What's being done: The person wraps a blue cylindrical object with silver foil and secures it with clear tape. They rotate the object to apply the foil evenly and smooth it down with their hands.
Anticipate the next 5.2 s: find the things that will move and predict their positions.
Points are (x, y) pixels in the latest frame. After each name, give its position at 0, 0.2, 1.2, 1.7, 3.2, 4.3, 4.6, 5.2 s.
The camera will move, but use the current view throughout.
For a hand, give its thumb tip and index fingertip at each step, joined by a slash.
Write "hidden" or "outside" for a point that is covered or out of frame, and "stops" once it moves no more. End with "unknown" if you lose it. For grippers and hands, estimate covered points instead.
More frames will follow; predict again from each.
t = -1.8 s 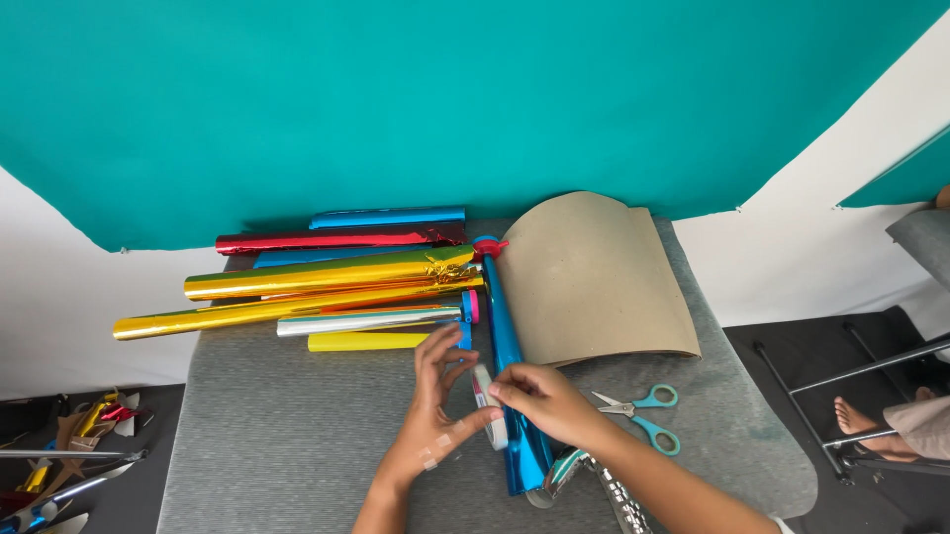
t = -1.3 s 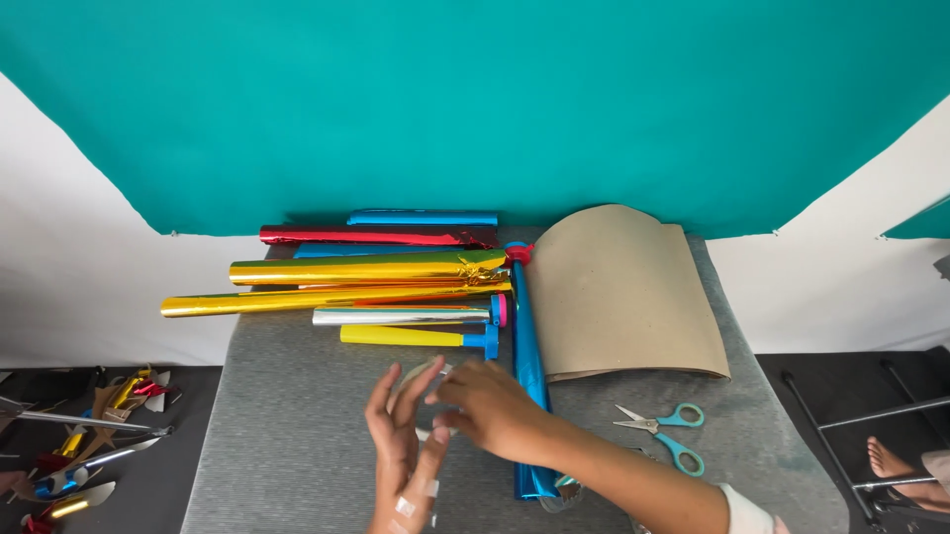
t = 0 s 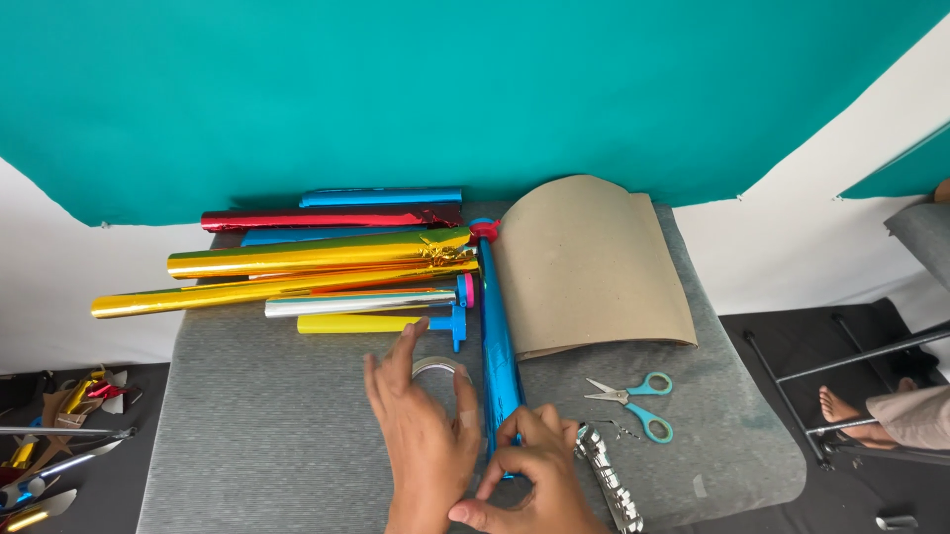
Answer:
fringed silver foil strip: (603, 467) (580, 441) (555, 465) (553, 462) (546, 462) (528, 457) stops
left hand: (457, 374)/(413, 335) (472, 396)/(462, 362) (509, 454)/(507, 431) (504, 460)/(504, 456) (503, 460)/(501, 435) (506, 464)/(499, 430) (504, 460)/(503, 435) (516, 459)/(511, 433)
right hand: (452, 515)/(487, 497) (554, 438)/(546, 436) (522, 449)/(540, 452) (522, 441)/(537, 448) (517, 428)/(533, 437) (525, 428)/(514, 422) stops

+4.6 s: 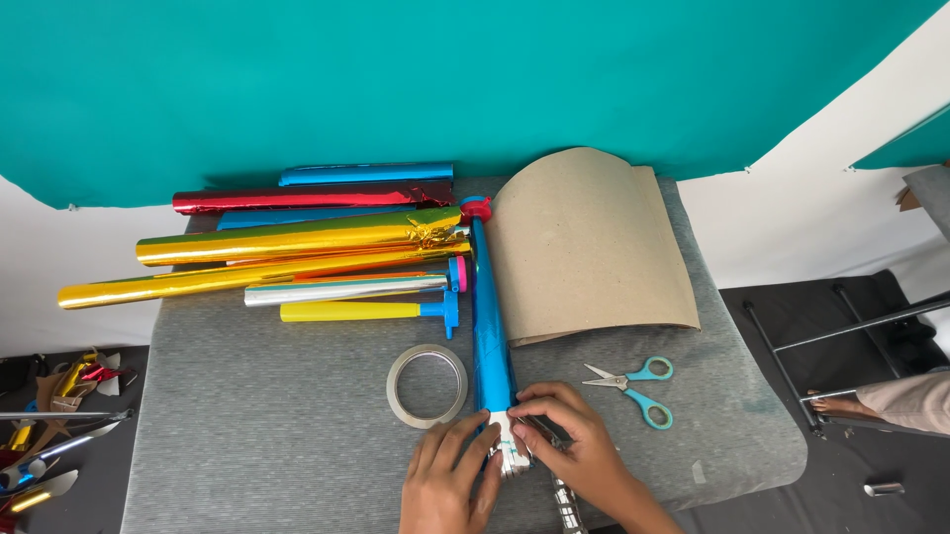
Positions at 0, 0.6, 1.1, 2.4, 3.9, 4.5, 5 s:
fringed silver foil strip: (522, 448) (525, 448) (524, 449) (527, 442) (532, 444) (542, 444) (541, 442)
left hand: (499, 453)/(498, 427) (511, 452)/(506, 425) (518, 464)/(507, 423) (506, 444)/(509, 423) stops
right hand: (519, 427)/(512, 416) (518, 425)/(509, 419) (519, 423)/(513, 421) (527, 462)/(536, 463) (545, 485)/(551, 486) (499, 401)/(503, 405) (494, 402)/(502, 405)

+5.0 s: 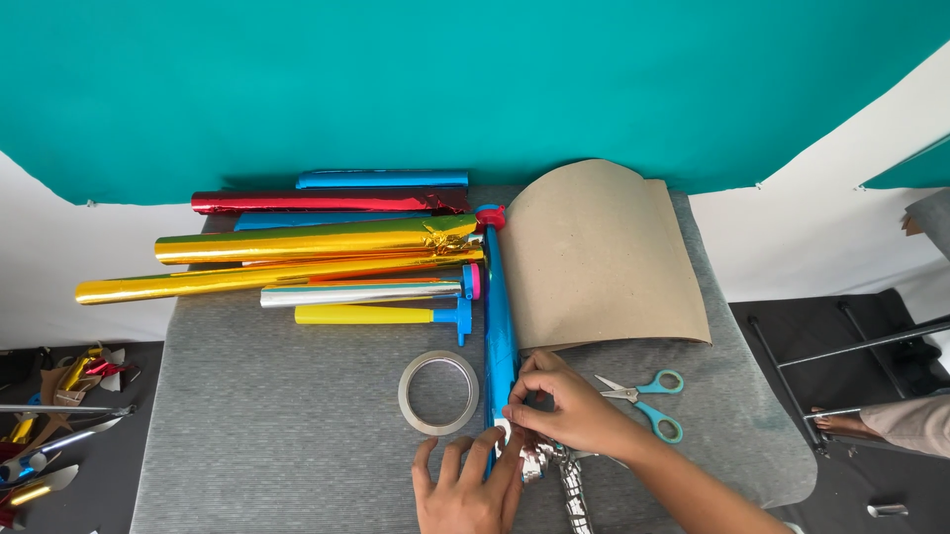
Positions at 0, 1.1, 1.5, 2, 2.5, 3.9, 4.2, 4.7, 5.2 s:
fringed silver foil strip: (551, 454) (552, 454) (550, 453) (539, 455) (537, 455) (555, 478) (546, 477) (555, 472) (547, 483)
left hand: (517, 454)/(518, 432) (518, 451)/(520, 436) (520, 453)/(520, 432) (498, 454)/(497, 412) (483, 451)/(487, 417) (500, 449)/(506, 408) (530, 504)/(535, 444) (484, 487)/(501, 442) (482, 486)/(509, 446)
right hand: (503, 412)/(512, 414) (499, 421)/(522, 415) (508, 416)/(529, 383) (515, 413)/(528, 378) (516, 401)/(523, 384) (553, 467)/(535, 490) (543, 476)/(563, 489) (556, 458)/(555, 461) (555, 480)/(529, 466)

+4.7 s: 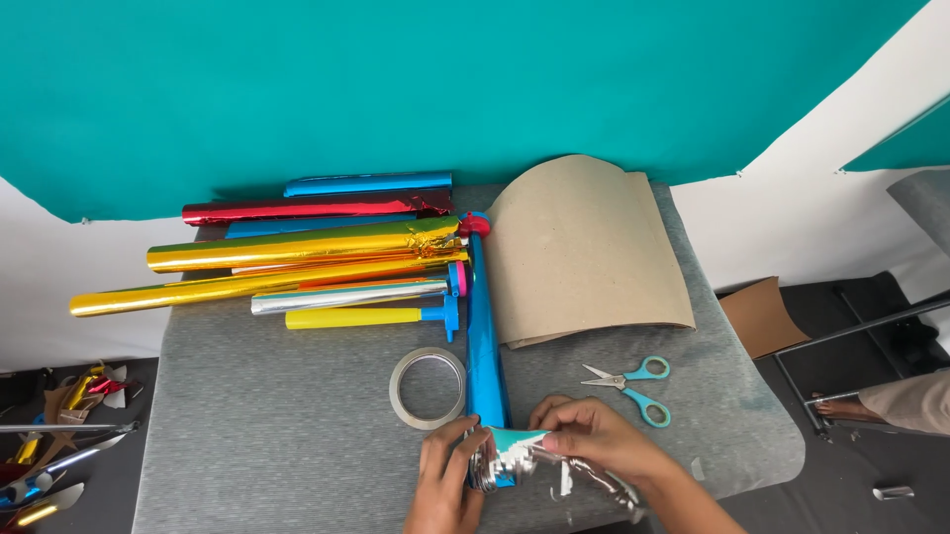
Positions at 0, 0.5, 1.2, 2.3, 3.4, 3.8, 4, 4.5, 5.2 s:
blue foil cone horn with red and blue cap: (482, 346) (481, 348) (481, 348) (479, 349) (481, 346) (480, 348) (480, 349) (490, 369) (554, 346)
fringed silver foil strip: (542, 460) (535, 470) (527, 477) (518, 463) (530, 474) (537, 484) (528, 482) (535, 502) (578, 482)
left hand: (473, 479)/(488, 433) (472, 477)/(495, 436) (479, 478)/(493, 437) (477, 474)/(494, 446) (494, 490)/(508, 465) (485, 496)/(501, 466) (467, 492)/(469, 439) (486, 440)/(486, 418) (568, 440)/(549, 396)
right hand: (541, 446)/(542, 450) (541, 467)/(518, 456) (522, 455)/(508, 428) (516, 456)/(513, 442) (520, 484)/(513, 492) (523, 464)/(526, 462) (514, 461)/(517, 460) (531, 480)/(542, 485) (578, 454)/(596, 468)

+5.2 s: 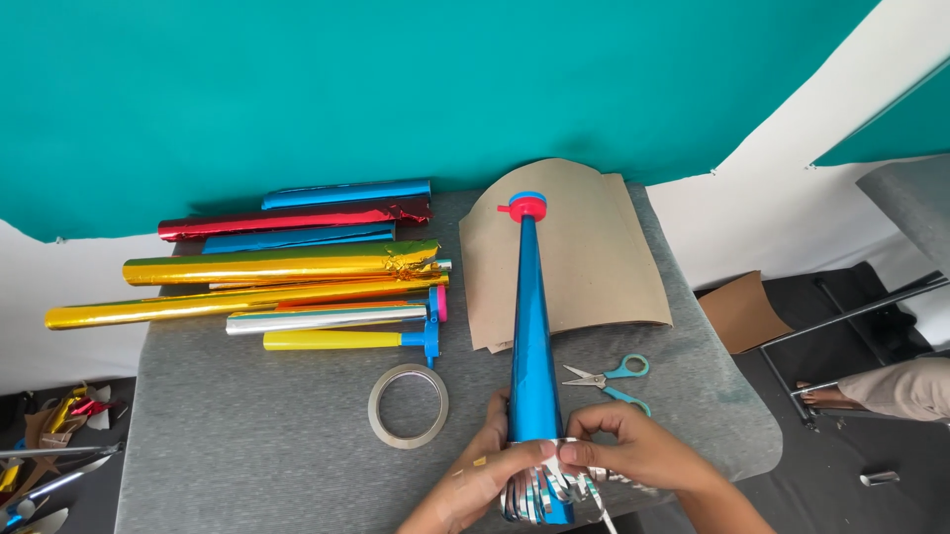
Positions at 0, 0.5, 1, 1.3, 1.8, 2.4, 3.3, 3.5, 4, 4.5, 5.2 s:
blue foil cone horn with red and blue cap: (531, 344) (465, 307) (397, 291) (388, 290) (338, 287) (393, 291) (367, 288) (360, 289) (415, 297) (362, 289) (377, 293)
fringed silver foil strip: (558, 478) (557, 438) (539, 410) (541, 404) (532, 403) (509, 443) (501, 420) (502, 423) (500, 460) (490, 436) (495, 444)
left hand: (546, 436)/(529, 394) (500, 418)/(489, 361) (493, 404)/(435, 353) (492, 402)/(430, 350) (495, 407)/(427, 371) (485, 421)/(440, 356) (485, 410)/(428, 364) (483, 409)/(424, 367) (481, 423)/(448, 350) (477, 417)/(418, 363) (480, 425)/(426, 366)
right hand: (557, 450)/(576, 463) (581, 432)/(562, 434) (528, 467)/(545, 419) (522, 446)/(533, 433) (516, 433)/(519, 440) (520, 479)/(514, 468) (498, 474)/(505, 455) (505, 472)/(516, 466) (554, 441)/(545, 416) (510, 456)/(512, 426) (519, 459)/(515, 471)

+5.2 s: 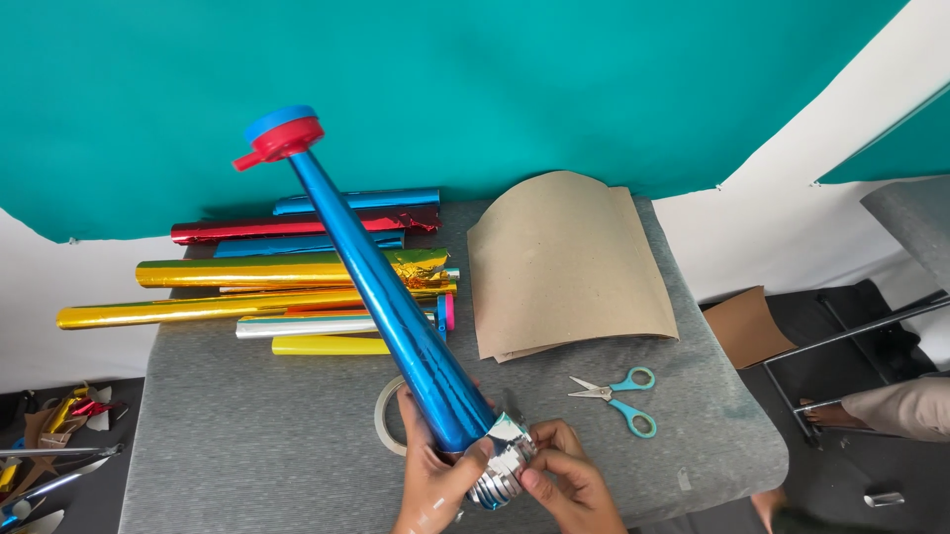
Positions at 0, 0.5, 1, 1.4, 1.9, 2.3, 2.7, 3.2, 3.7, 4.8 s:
blue foil cone horn with red and blue cap: (389, 304) (431, 309) (474, 317) (488, 322) (503, 331) (481, 338) (478, 332) (491, 334) (539, 329) (478, 323)
fringed silver foil strip: (503, 458) (514, 494) (519, 515) (517, 518) (536, 527) (545, 524) (541, 531) outside (503, 527) (527, 511)
left hand: (489, 438)/(436, 377) (498, 467)/(466, 371) (511, 498)/(493, 390) (491, 479)/(499, 391) (477, 496)/(532, 430) (462, 501)/(526, 423) (471, 488)/(521, 417) (463, 481)/(532, 425) (472, 462)/(498, 387) (528, 486)/(492, 390)
right hand: (527, 474)/(522, 486) (560, 460)/(545, 430) (524, 484)/(548, 482) (531, 495)/(547, 492) (531, 507)/(556, 488) (539, 531)/(565, 510) (551, 516)/(562, 506) (533, 520)/(550, 502) (527, 514)/(546, 508) (525, 479)/(547, 472)

